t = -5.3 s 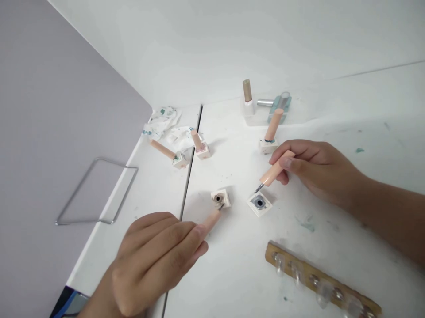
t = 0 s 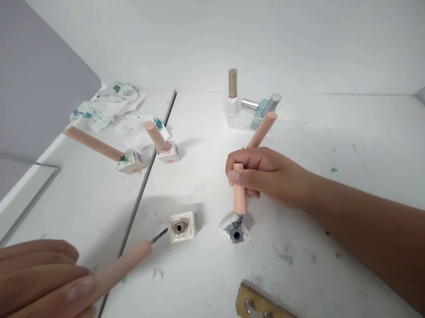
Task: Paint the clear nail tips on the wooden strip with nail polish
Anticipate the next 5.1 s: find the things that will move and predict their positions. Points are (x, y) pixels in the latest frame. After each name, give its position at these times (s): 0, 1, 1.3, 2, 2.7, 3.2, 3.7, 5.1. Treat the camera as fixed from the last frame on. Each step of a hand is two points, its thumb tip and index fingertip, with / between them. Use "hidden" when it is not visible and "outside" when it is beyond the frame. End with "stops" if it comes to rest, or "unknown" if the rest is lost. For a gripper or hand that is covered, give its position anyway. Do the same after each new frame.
peach-handled polish brush with blue-grey bristles: (240, 191) (244, 192) (245, 193) (271, 202) hidden outside outside outside
right hand: (225, 175)/(243, 186) (228, 176)/(247, 187) (229, 178)/(247, 188) (268, 174)/(267, 191) unknown

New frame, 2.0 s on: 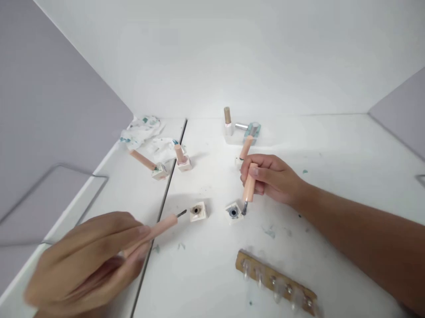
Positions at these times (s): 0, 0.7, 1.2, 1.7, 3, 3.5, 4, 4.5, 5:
peach-handled polish brush with blue-grey bristles: (250, 186) outside (355, 273) (352, 274) (357, 272) (358, 270) (335, 278) (334, 273) (338, 270)

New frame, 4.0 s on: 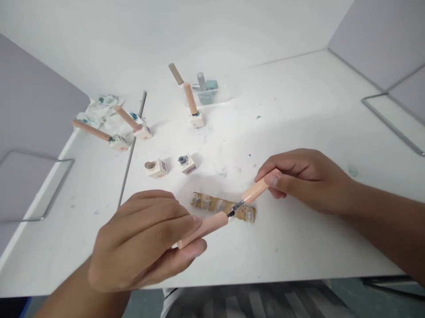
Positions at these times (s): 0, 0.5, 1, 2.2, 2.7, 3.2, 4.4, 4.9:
peach-handled polish brush with dark bristles: (205, 228) (204, 229) (203, 228) (206, 225) (206, 227) (211, 231) (234, 239) (237, 237)
peach-handled polish brush with blue-grey bristles: (258, 188) (259, 185) (261, 182) (257, 188) (258, 181) (263, 177) (266, 191) (268, 189)
left hand: (199, 229)/(202, 230) (205, 230)/(206, 231) (201, 228)/(206, 228) (204, 225)/(211, 224) (205, 228)/(209, 229) (207, 236)/(205, 235) (230, 239)/(239, 232) (236, 246)/(237, 239)
right hand: (259, 177)/(261, 191) (259, 174)/(262, 189) (260, 171)/(263, 187) (259, 178)/(260, 190) (260, 172)/(260, 183) (265, 166)/(268, 181) (264, 181)/(275, 191) (266, 178)/(274, 189)

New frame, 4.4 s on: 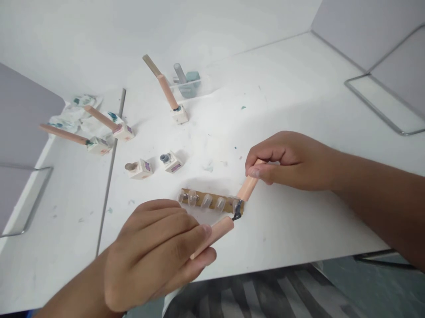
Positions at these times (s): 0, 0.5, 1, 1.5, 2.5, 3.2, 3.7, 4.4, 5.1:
peach-handled polish brush with dark bristles: (214, 235) (217, 233) (216, 236) (214, 234) (209, 231) hidden hidden (208, 237) (213, 251)
peach-handled polish brush with blue-grey bristles: (250, 183) (251, 181) (251, 183) (247, 178) (246, 173) (253, 178) (258, 177) (255, 193) (251, 188)
left hand: (209, 236)/(220, 227) (216, 242)/(218, 235) (209, 238)/(216, 234) unknown
right hand: (247, 173)/(259, 182) (249, 170)/(258, 180) (247, 173)/(256, 182) (245, 166)/(254, 177) (234, 156)/(259, 166) (243, 163)/(262, 174) (248, 163)/(266, 173) (247, 182)/(262, 189) (245, 180)/(260, 185)

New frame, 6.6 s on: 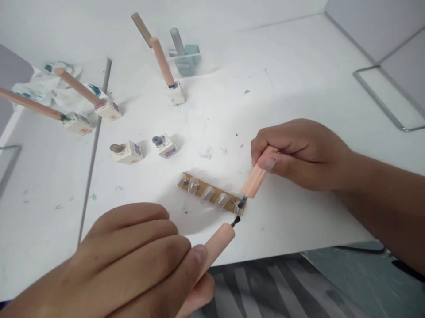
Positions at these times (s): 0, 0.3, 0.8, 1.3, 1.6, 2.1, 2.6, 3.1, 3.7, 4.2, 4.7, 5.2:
peach-handled polish brush with dark bristles: (210, 253) (216, 243) (221, 245) (218, 245) (206, 246) (209, 248) (211, 249) (213, 250) (213, 243) stops
left hand: (215, 264)/(214, 255) (222, 247)/(215, 250) (224, 259)/(227, 255) (216, 248)/(218, 248) (205, 250)/(204, 243) (213, 255)/(209, 250) unknown

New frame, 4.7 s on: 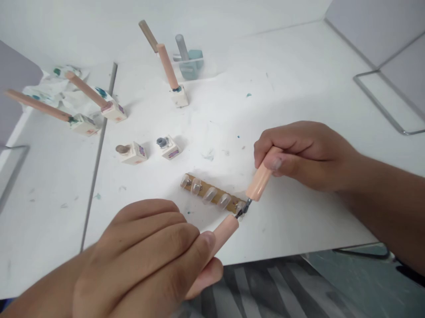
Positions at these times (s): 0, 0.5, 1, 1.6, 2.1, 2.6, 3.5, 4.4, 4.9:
peach-handled polish brush with dark bristles: (220, 238) (217, 240) (217, 235) (219, 235) (216, 237) (215, 237) (208, 232) (208, 228) (171, 188)
peach-handled polish brush with blue-grey bristles: (262, 176) (255, 180) (256, 181) (256, 181) (256, 182) (255, 181) (258, 175) (263, 170) (266, 151)
wooden strip with clear nail tips: (214, 194) (214, 194) (214, 194) (214, 194) (214, 194) (214, 194) (214, 194) (218, 193) (213, 208)
left hand: (219, 248)/(214, 245) (194, 239)/(206, 235) (203, 257)/(211, 241) (211, 241)/(215, 239) (208, 240)/(214, 235) (204, 241)/(216, 233) (206, 231)/(224, 216) (204, 219)/(217, 212) (155, 196)/(158, 187)
right hand: (253, 163)/(263, 175) (249, 166)/(263, 176) (249, 167)/(267, 176) (250, 166)/(268, 174) (250, 166)/(269, 175) (251, 164)/(265, 174) (253, 160)/(265, 172) (257, 157)/(271, 166) (270, 128)/(274, 146)

